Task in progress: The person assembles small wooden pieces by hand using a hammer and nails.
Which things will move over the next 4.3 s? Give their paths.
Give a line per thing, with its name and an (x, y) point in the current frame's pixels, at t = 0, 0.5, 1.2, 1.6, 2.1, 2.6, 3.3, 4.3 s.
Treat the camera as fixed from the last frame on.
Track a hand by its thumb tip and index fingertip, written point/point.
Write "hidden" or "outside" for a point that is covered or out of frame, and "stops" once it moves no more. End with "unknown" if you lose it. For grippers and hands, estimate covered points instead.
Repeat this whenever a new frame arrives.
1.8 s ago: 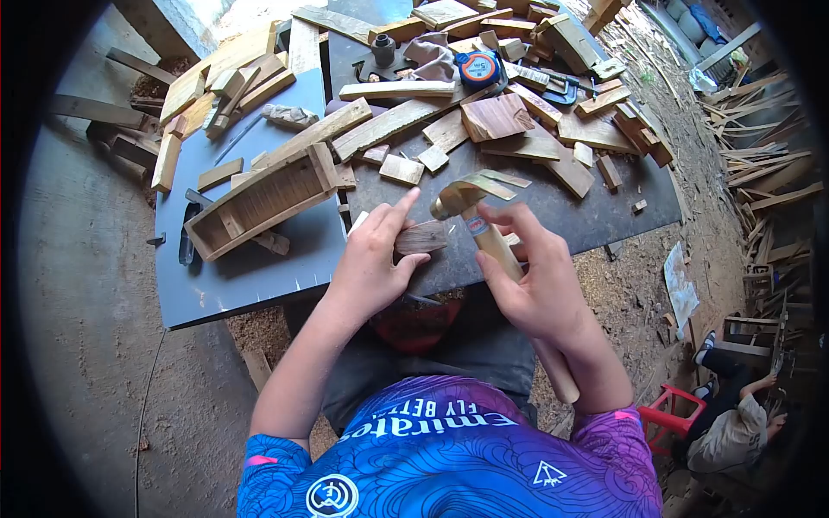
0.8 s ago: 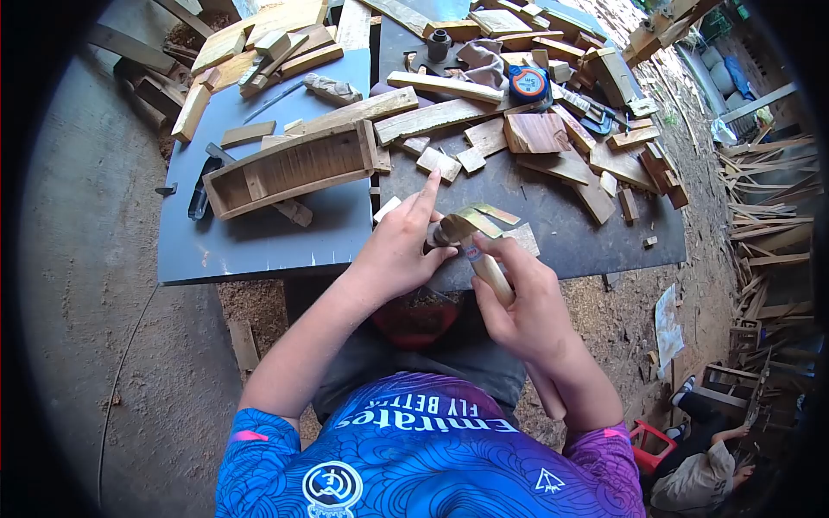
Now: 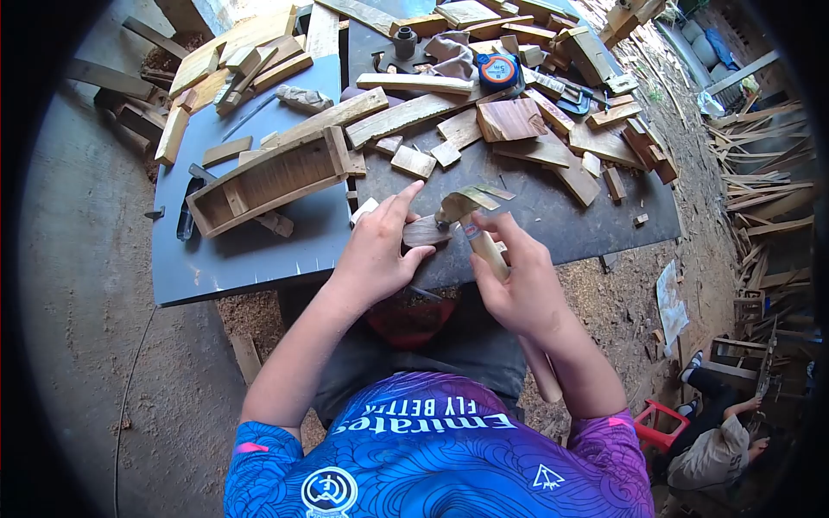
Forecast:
claw hammer with wooden handle: (499, 267) (501, 270) (556, 224) (572, 172) (564, 188) (526, 265) (534, 211) (511, 195)
small flat wood piece with rounded end: (424, 232) (427, 233) (432, 241) (438, 237) (431, 235) (426, 243) (428, 238) (442, 262)
left hand: (429, 250)/(424, 179) (430, 254)/(431, 192) (440, 250)/(441, 224) (433, 233)/(432, 227) (439, 249)/(431, 194) (432, 257)/(387, 169) (431, 257)/(423, 209) (433, 250)/(423, 250)
right hand: (485, 259)/(487, 220) (481, 263)/(484, 228) (546, 218)/(547, 194) (554, 152)/(562, 132) (556, 165)/(571, 133) (493, 258)/(479, 223) (502, 195)/(482, 165) (453, 283)/(444, 233)

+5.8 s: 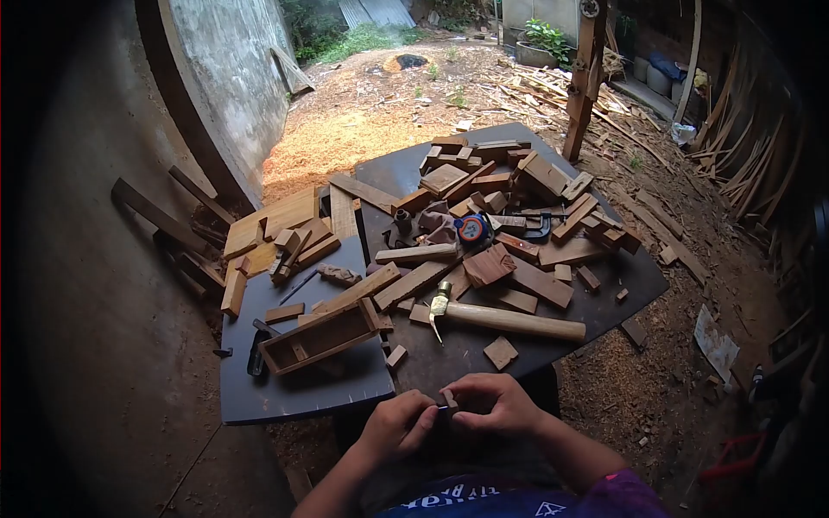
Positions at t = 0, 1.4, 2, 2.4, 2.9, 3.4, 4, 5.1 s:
small flat wood piece with rounded end: (449, 403) (448, 416) (450, 419) (449, 431) (458, 390) (450, 361) stops
metal nail: (440, 408) (440, 422) (440, 419) (438, 432) (428, 412) (401, 408) (399, 408) (405, 420)
left hand: (436, 412)/(431, 409) (433, 421)/(431, 435) (430, 420)/(437, 433) (428, 430)/(430, 440) (417, 414)/(422, 428) (391, 412)/(397, 421) (388, 414)/(394, 420) (393, 427)/(397, 433)
right hand: (456, 423)/(446, 394) (456, 434)/(441, 403) (459, 432)/(447, 404) (456, 438)/(443, 417) (452, 403)/(441, 368) (440, 390)/(429, 373) (441, 410)/(419, 399) (431, 392)/(425, 386)

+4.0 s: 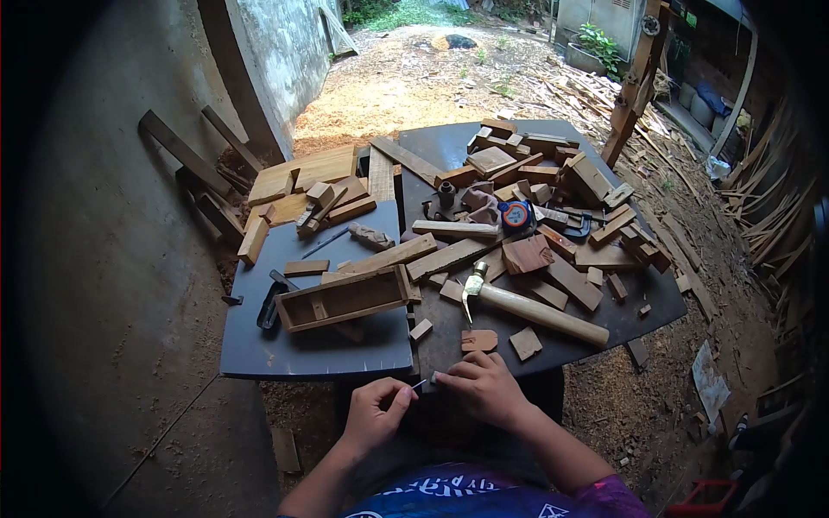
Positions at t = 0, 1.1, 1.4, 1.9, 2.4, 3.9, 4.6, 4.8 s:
long open wooden box: (343, 298) (343, 298) (343, 298) (343, 298) (343, 298) (343, 292) (307, 328) (327, 339)
left hand: (409, 389)/(412, 396) (410, 403)/(412, 410) (413, 401)/(414, 406) (423, 401)/(422, 403) (390, 359)/(383, 359) (395, 305)/(388, 254) (294, 359)/(238, 278) (274, 355)/(251, 300)
right hand: (458, 393)/(438, 378) (451, 372)/(448, 365) (455, 368)/(453, 363) (439, 408)/(432, 395) (455, 407)/(437, 393) (456, 406)/(444, 393) (452, 419)/(439, 409) (454, 421)/(441, 411)

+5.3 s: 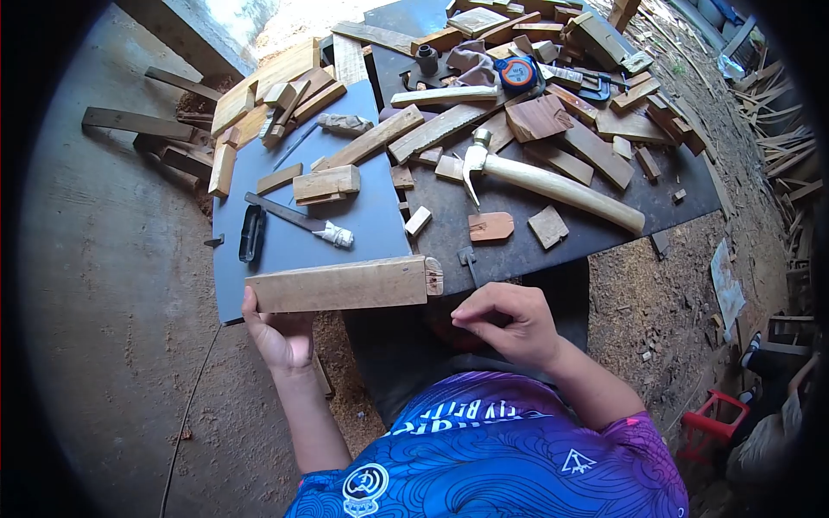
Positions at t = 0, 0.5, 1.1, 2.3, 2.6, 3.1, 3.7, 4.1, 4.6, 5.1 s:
long open wooden box: (343, 285) (368, 273) (380, 299) (392, 253) (383, 244) (353, 294) (340, 276) (324, 286) (344, 293) (421, 312)
black metal C-clamp: (470, 265) (470, 265) (470, 265) (470, 265) (470, 265) (470, 265) (470, 265) (475, 270) (520, 286) (669, 251)
left hand: (240, 292)/(269, 272) (268, 280)/(296, 269) (314, 264)/(297, 253) (428, 280)/(416, 218) (363, 263)/(362, 227) (314, 264)/(342, 246) (294, 278)/(310, 264) (279, 292)/(295, 278) (302, 297)/(317, 279) (392, 318)/(395, 296)
right hand: (463, 326)/(462, 318) (498, 289)/(497, 273) (496, 288)/(494, 278) (498, 277)/(496, 269) (517, 248)/(524, 239) (517, 236)/(505, 219) (476, 285)/(482, 267) (492, 288)/(502, 289) (529, 305)/(542, 312) (684, 250)/(686, 251)

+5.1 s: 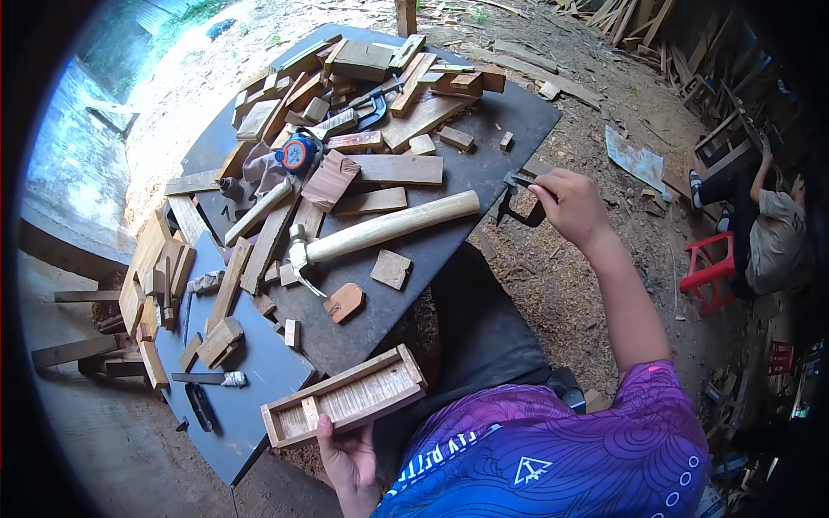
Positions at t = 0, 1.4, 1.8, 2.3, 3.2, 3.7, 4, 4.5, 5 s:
small flat wood piece with rounded end: (343, 303) (343, 303) (343, 303) (335, 296) (219, 349) (201, 359) (187, 344) (192, 332) (185, 351)
long open wooden box: (346, 398) (286, 420) (297, 417) (339, 420) (284, 341) (239, 407) (235, 392) (241, 382) (247, 393)
black metal C-clamp: (521, 201) (513, 175) (491, 211) stops
left hand: (317, 420)/(317, 399) (233, 434)/(253, 393) (252, 429)/(271, 398) (298, 422)/(328, 388) (283, 385)/(327, 412) (228, 406)/(175, 331) (206, 383)/(174, 324) (200, 366)/(173, 317) (208, 381)/(170, 319)
right hand: (535, 188)/(539, 186) (521, 169)/(526, 155) (417, 262)/(409, 247) (354, 309)/(337, 297) (179, 318)/(206, 314) (172, 341)/(198, 328) (178, 318)/(186, 297) (192, 308)/(172, 293) (194, 302)/(176, 307)

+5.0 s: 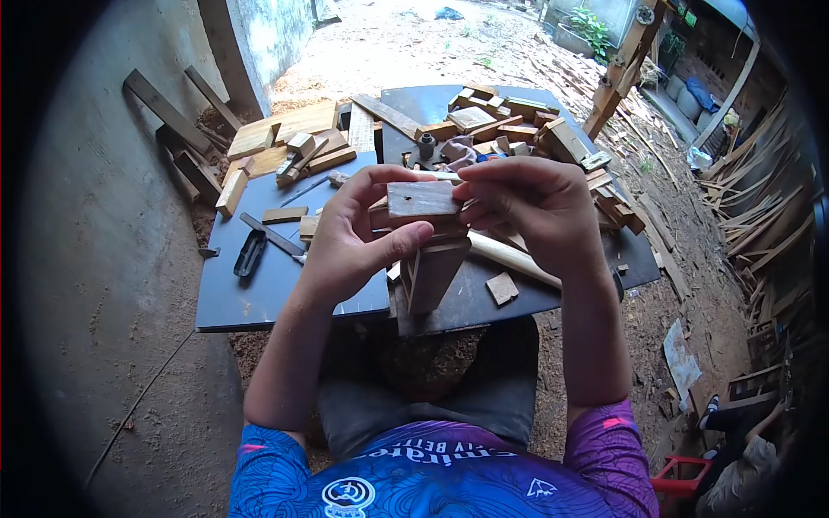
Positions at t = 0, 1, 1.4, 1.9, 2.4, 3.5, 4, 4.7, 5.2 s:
small flat wood piece with rounded end: (422, 199) (418, 197) (421, 194) (409, 194) (405, 198) (407, 199) (416, 199) stops
long open wooden box: (431, 263) (422, 265) (425, 263) (414, 267) (423, 260) (427, 258) stops
left hand: (428, 229)/(416, 175) (424, 219)/(414, 180) (429, 217)/(418, 182) (419, 218)/(407, 179) (405, 215)/(401, 182) (408, 218)/(402, 182) (419, 217)/(409, 183) stops
right hand: (482, 187)/(462, 175) (451, 170)/(440, 152) (453, 164)/(426, 124) (436, 184)/(411, 163) (484, 266)/(472, 258) (538, 262)/(536, 252) (550, 273)/(546, 266) (546, 282)/(543, 274) (539, 285)/(536, 277)

